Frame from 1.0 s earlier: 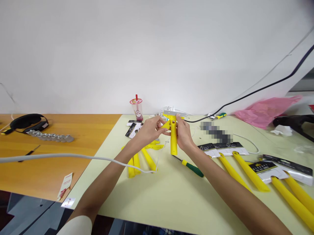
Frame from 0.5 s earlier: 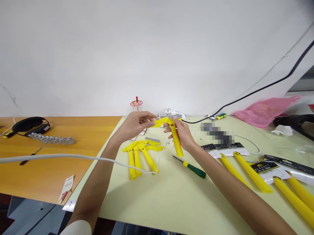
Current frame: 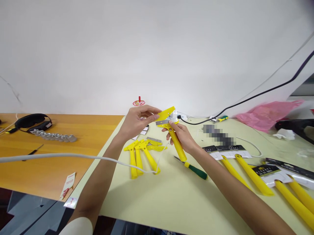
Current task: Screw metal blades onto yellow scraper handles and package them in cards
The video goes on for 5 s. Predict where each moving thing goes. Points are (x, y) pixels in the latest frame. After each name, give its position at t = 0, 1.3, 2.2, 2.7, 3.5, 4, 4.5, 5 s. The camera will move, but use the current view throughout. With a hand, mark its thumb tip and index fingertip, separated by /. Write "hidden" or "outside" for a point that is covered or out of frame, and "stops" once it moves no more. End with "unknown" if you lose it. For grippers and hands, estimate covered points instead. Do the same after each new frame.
yellow blade clamp plate: (166, 114) (171, 122) (172, 121) (173, 120) stops
metal scraper blade: (163, 122) hidden (173, 116) stops
left hand: (161, 116)/(161, 113) (165, 121)/(167, 120) (168, 120)/(170, 117) (167, 117)/(168, 115) stops

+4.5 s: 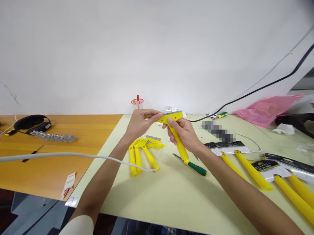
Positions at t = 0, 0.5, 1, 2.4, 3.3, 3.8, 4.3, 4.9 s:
yellow scraper: (177, 138) (177, 136) (174, 135) (144, 133) (152, 151) stops
left hand: (165, 115)/(164, 115) (165, 116)/(164, 114) (167, 118)/(165, 115) (141, 122)/(143, 121) (154, 137)/(153, 139) (156, 137)/(153, 141) (157, 139)/(153, 142) (158, 140)/(154, 143)
right hand: (169, 117)/(164, 127) (169, 117)/(164, 127) (173, 118)/(172, 118) (177, 137)/(181, 137) (181, 158)/(184, 156) (177, 145)/(176, 146) stops

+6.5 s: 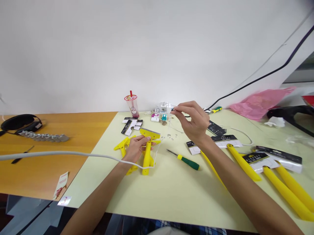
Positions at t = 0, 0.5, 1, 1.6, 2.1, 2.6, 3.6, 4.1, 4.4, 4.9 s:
left hand: (152, 137)/(149, 141) (154, 139)/(151, 142) (156, 142)/(155, 144) (157, 143)/(157, 143) (158, 143)/(157, 145) (157, 144)/(156, 145) (148, 134)/(146, 138) (149, 134)/(147, 137) stops
right hand: (173, 111)/(174, 110) (168, 116)/(161, 115) (153, 132)/(153, 134) (150, 138)/(150, 139) (150, 138)/(152, 134) (151, 138)/(151, 137) (175, 140)/(173, 140) (169, 124)/(170, 125) (174, 109)/(174, 109) (158, 125)/(159, 125)

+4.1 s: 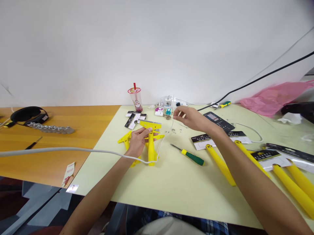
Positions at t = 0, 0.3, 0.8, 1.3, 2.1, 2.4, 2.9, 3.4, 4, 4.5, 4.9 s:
yellow scraper: (151, 140) (151, 141) (152, 142) (152, 142) (152, 143) (153, 144) (152, 145) (153, 137) (154, 133) (155, 132) (153, 130)
left hand: (153, 128)/(151, 131) (154, 128)/(152, 131) (154, 129)/(152, 132) (154, 129)/(152, 132) (156, 132)/(153, 134) (156, 131)/(153, 135) (159, 132)/(153, 129) (159, 134)/(149, 122) (155, 138)/(166, 129) (155, 138)/(166, 129) (155, 135)/(158, 125)
right hand: (174, 118)/(175, 119) (182, 101)/(182, 101) (164, 118)/(164, 119) (157, 129)/(157, 130) (156, 130)/(159, 127) (158, 120)/(159, 123) (158, 129)/(159, 127) (159, 127)/(161, 125) (161, 125)/(162, 123) (162, 125)/(163, 122) (161, 115)/(163, 120)

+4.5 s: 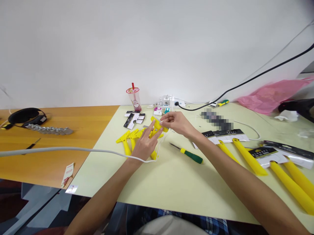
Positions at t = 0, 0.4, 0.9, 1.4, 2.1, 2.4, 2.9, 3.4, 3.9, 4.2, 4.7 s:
yellow scraper: (154, 132) (152, 129) (141, 137) (142, 136) (146, 138) (147, 137) (148, 142) stops
left hand: (154, 137)/(164, 128) (154, 134)/(156, 125) (143, 133)/(146, 120) (144, 133)/(145, 119) (149, 133)/(149, 122) (150, 134)/(150, 123) (152, 136)/(152, 122) (153, 137)/(151, 126) stops
right hand: (161, 124)/(161, 122) (160, 114)/(162, 119) (184, 127)/(182, 127) (181, 129)/(178, 130) (176, 109)/(174, 112) (171, 107)/(168, 110) (156, 125)/(155, 127) (154, 125)/(155, 127) (152, 126)/(154, 126) (153, 125)/(154, 126) (152, 125)/(157, 125)

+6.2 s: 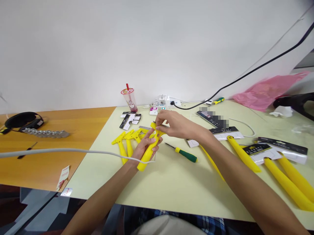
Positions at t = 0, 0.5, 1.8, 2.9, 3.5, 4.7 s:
yellow scraper: (151, 146) (150, 147) (145, 140) (148, 142) stops
green and yellow screwdriver: (183, 153) (183, 153) (181, 132) (164, 117) (162, 119) (158, 119)
left hand: (156, 139)/(154, 129) (155, 139)/(153, 127) (147, 134)/(144, 122) (151, 135)/(148, 124) stops
right hand: (158, 127)/(158, 128) (155, 128)/(157, 125) (178, 137)/(180, 136) (171, 117)/(162, 119) (170, 119)/(161, 120) (162, 123)/(152, 116)

